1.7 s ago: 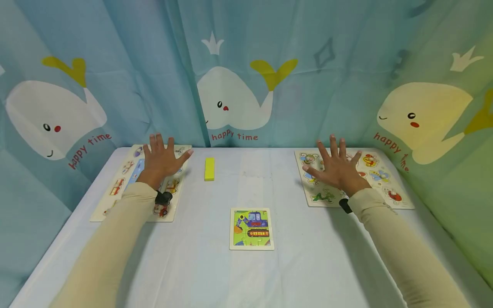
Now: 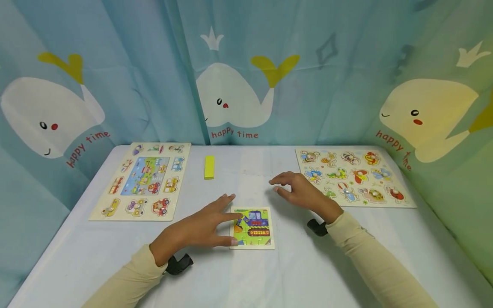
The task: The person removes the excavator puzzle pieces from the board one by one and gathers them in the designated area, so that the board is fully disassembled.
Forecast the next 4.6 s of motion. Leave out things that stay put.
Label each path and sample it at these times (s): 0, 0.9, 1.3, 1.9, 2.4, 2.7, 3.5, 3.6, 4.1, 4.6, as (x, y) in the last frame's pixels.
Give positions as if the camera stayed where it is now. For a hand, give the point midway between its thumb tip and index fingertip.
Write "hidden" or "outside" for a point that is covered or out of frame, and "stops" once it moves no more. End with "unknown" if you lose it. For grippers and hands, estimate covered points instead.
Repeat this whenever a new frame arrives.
green corner jigsaw piece with excavator arm: (242, 215) (242, 215) (242, 215) (242, 215) (241, 217) (243, 214) (270, 207) (272, 208) (277, 210) (278, 208)
left hand: (250, 230) (252, 242) (250, 244) (251, 245) (251, 245) (252, 245) (265, 247) (264, 248) unknown
right hand: (281, 186) (254, 209) (249, 213) (248, 214) (246, 215) (248, 212) (279, 201) (282, 202) stops

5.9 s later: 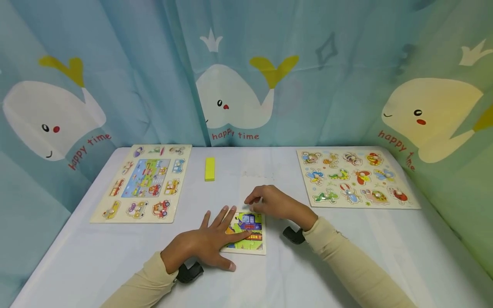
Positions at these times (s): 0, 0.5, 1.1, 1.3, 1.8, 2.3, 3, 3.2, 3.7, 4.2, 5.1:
jigsaw piece with blue cab window: (246, 218) (246, 218) (243, 219) (242, 217) (245, 215) (255, 213) (274, 209) (281, 208) (292, 210) (295, 211) (296, 213)
right hand: (257, 206) (251, 215) (249, 217) (249, 216) (253, 210) (264, 207) (284, 203) (290, 203) (303, 205) (303, 206) (285, 202)

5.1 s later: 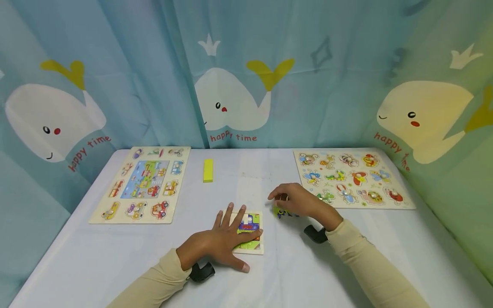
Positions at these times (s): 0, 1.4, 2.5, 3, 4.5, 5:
green and blue corner jigsaw piece: (255, 220) (255, 220) (252, 219) (259, 213) (305, 212) (308, 212)
right hand: (282, 202) (262, 219) (261, 222) (268, 210) (316, 208) (317, 207)

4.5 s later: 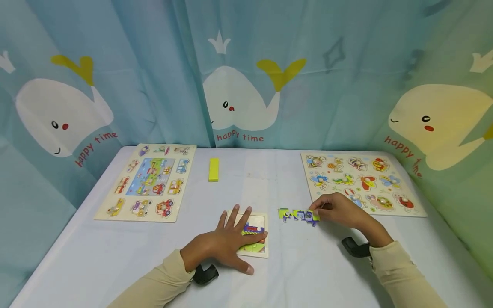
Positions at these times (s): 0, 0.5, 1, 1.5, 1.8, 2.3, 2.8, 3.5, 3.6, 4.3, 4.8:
right hand: (323, 212) (324, 212) (325, 210) (318, 206) (303, 204) (274, 214) (255, 221) (242, 225) (241, 225) (242, 227) (243, 221)

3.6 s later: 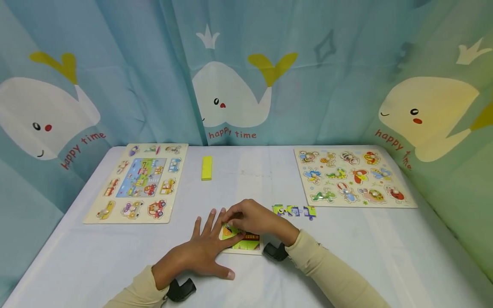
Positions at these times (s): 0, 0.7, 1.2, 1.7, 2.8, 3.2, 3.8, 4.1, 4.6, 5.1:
green jigsaw piece with orange bucket: (229, 229) (230, 229) (231, 225) (246, 219) (280, 227) stops
right hand: (236, 223) (237, 225) (238, 218) (252, 214) (286, 222) (290, 219) (286, 213) (277, 213) (262, 213) (255, 219)

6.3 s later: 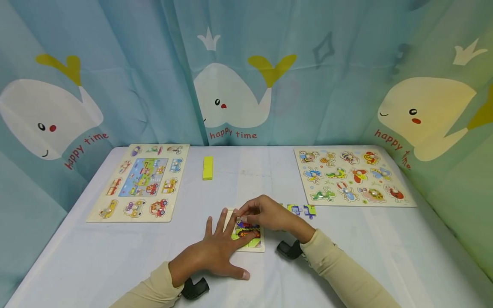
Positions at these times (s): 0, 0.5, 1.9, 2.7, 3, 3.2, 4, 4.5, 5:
jigsaw piece with blue body and red track: (243, 226) (243, 224) (275, 222) (294, 225) (295, 224) (295, 224) (295, 229) stops
right hand: (249, 219) (249, 218) (281, 214) (302, 219) (304, 218) (305, 219) (295, 215) (280, 216) (267, 218)

